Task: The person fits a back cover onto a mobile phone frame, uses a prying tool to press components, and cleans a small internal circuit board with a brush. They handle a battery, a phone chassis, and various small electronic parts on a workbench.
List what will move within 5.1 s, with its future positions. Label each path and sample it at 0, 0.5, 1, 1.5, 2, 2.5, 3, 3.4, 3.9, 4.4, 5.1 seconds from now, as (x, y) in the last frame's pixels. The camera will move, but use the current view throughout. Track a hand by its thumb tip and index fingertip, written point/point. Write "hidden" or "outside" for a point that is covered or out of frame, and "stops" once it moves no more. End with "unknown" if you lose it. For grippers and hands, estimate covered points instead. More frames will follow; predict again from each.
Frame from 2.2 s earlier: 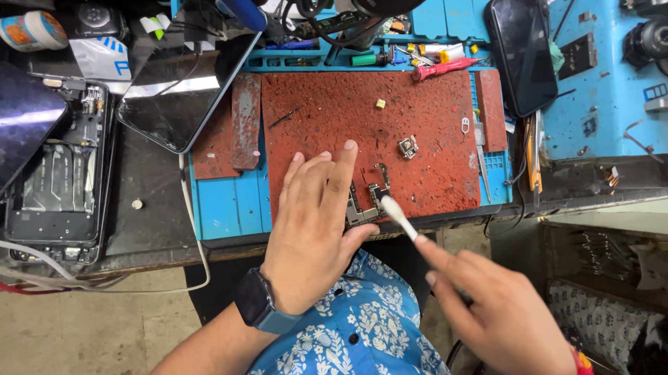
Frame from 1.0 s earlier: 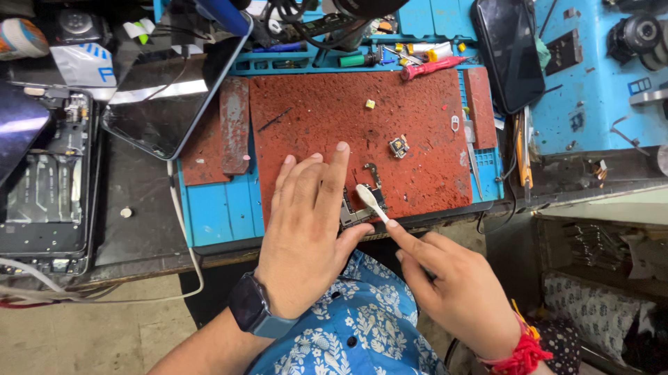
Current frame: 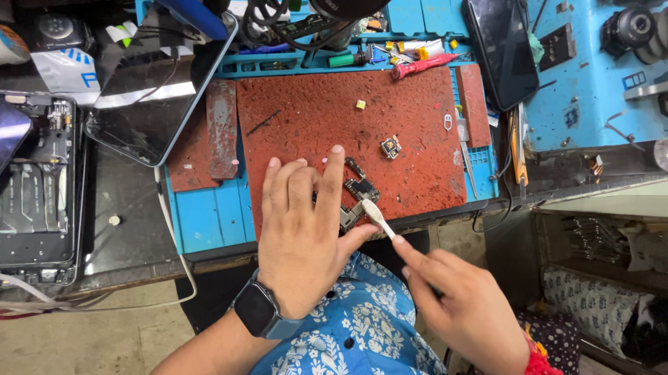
white toothbrush: (398, 241) (460, 190) (498, 132) (472, 110) (471, 120) (465, 124) (461, 129) stops
SIM ejector pin: (448, 123) (448, 123) (448, 123) (448, 123) hidden hidden hidden (380, 216) (378, 213) stops
left hand: (376, 230)/(337, 148) (367, 231)/(347, 152) (368, 231)/(352, 158) (366, 232)/(355, 157) (366, 232)/(347, 151) (366, 234)/(348, 157) stops
right hand: (407, 273)/(395, 234) (453, 231)/(465, 189) (485, 163)/(501, 127) (460, 132)/(453, 114) (451, 138)/(457, 119) (452, 149)/(451, 122) (408, 214)/(410, 212) (381, 226)/(388, 223) (379, 224)/(384, 221) (381, 220)/(390, 218) (379, 215)/(388, 213)

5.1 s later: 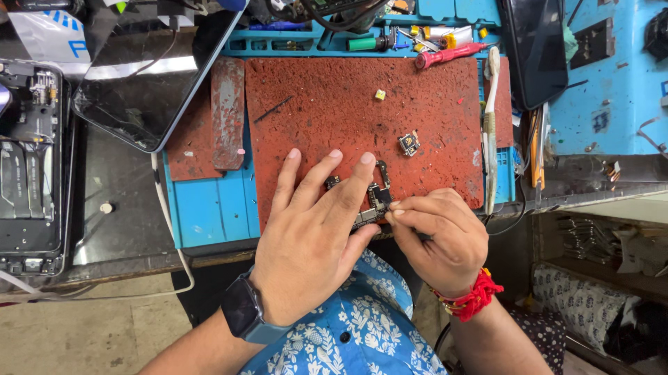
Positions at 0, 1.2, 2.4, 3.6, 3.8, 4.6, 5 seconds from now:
SIM ejector pin: (388, 209) (409, 216) (396, 210) (439, 157) stops
right hand: (389, 212)/(400, 213) (404, 212)/(420, 217) (395, 208)/(410, 213) (437, 171)/(443, 163) (398, 199)/(396, 190) (435, 180)/(434, 170) (524, 183)/(526, 151)

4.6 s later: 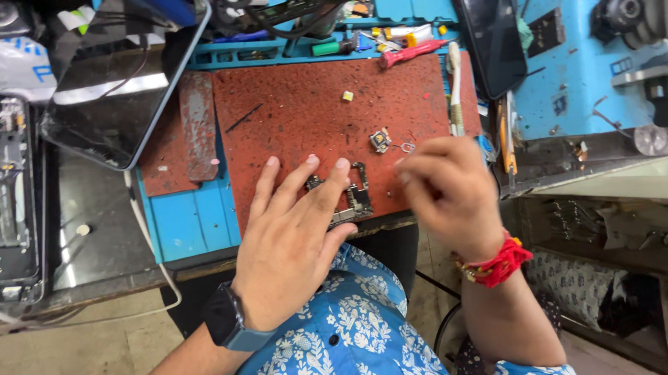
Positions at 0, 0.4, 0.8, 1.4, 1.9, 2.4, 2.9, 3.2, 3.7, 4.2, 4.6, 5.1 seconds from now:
flat metal pry tool with blue sticker: hidden (502, 157) (548, 140) (392, 214) (385, 215) (384, 215) (394, 205) (390, 206) stops
left hand: (352, 230)/(343, 159) (354, 229)/(344, 159) (352, 229)/(341, 160) (355, 235)/(345, 169) (331, 210)/(333, 197) (336, 211)/(341, 193) (313, 176)/(329, 142) (354, 220)/(351, 189) (360, 238)/(349, 207) (359, 234)/(349, 204) stops
right hand: (408, 174)/(405, 165) (496, 171)/(494, 140) (555, 140)/(550, 134) (405, 208)/(398, 178) (401, 210)/(397, 180) (399, 209)/(396, 176) (400, 205)/(402, 172) (393, 205)/(393, 178) stops

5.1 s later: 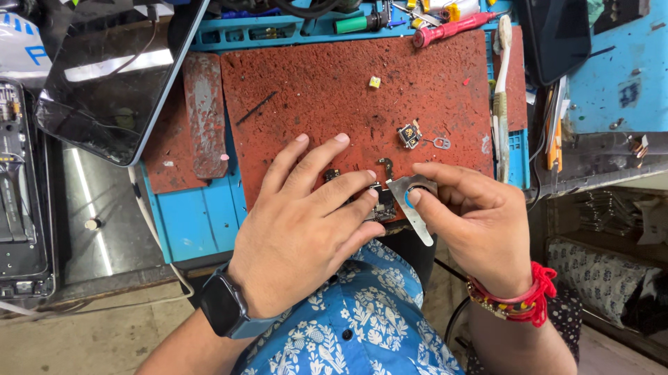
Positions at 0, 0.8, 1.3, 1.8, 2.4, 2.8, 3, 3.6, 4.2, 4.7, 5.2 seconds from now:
small phone circuit board: (377, 202) (382, 201) (387, 200) (385, 201) (383, 200) (385, 202) (385, 203) (385, 207) (384, 208) (385, 208) (388, 215)
flat metal pry tool with blue sticker: (410, 200) (405, 198) (405, 197) (402, 194) stops
right hand: (416, 196)/(417, 169) (410, 195)/(409, 171) (410, 193)/(406, 168) (407, 190)/(403, 165) (405, 190)/(403, 163) (403, 188)/(402, 161) (405, 186)/(402, 160) (407, 189)/(406, 162) (408, 189)/(405, 164) (405, 186)/(400, 158) (409, 185)/(404, 159)

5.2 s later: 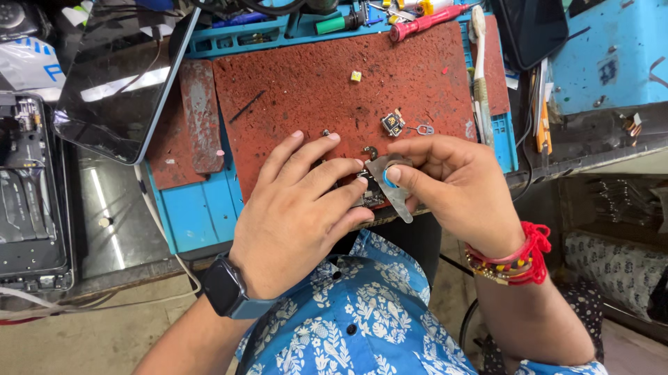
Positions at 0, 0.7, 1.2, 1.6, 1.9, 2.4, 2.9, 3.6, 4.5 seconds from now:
small phone circuit board: (368, 193) (364, 193) (359, 195) (357, 194) (358, 195) (358, 196) (362, 198) (361, 201) (359, 204)
flat metal pry tool with blue sticker: (389, 179) (432, 134) (422, 134) stops
left hand: (368, 218)/(360, 188) (370, 216)/(365, 156) (365, 219)/(363, 158) (366, 219)/(362, 160) (365, 221)/(361, 158) (365, 220)/(360, 159) (364, 218)/(363, 159) (362, 221)/(365, 162) (364, 226)/(373, 174)
right hand: (395, 172)/(389, 149) (417, 167)/(424, 150) (376, 182)/(379, 174) (377, 179)/(377, 170) (379, 180)/(377, 175) (381, 184)/(382, 176) (377, 190)/(379, 182) (375, 184)/(372, 180) (376, 195)/(378, 187)

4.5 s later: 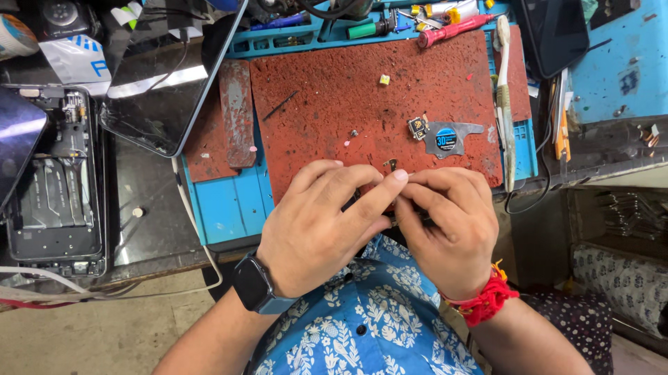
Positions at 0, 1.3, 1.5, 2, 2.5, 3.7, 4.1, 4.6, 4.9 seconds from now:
left hand: (388, 224)/(404, 172) (378, 217)/(386, 165) (380, 218)/(388, 168) (378, 213)/(389, 169) (382, 214)/(386, 156) (369, 218)/(406, 159) (362, 209)/(387, 137) stops
right hand: (399, 194)/(403, 186) (392, 203)/(402, 190) (390, 203)/(396, 191) (392, 204)/(396, 198) (397, 205)/(401, 196) (463, 313)/(449, 301) (415, 214)/(391, 195) (402, 205)/(389, 193) (400, 206)/(390, 193)

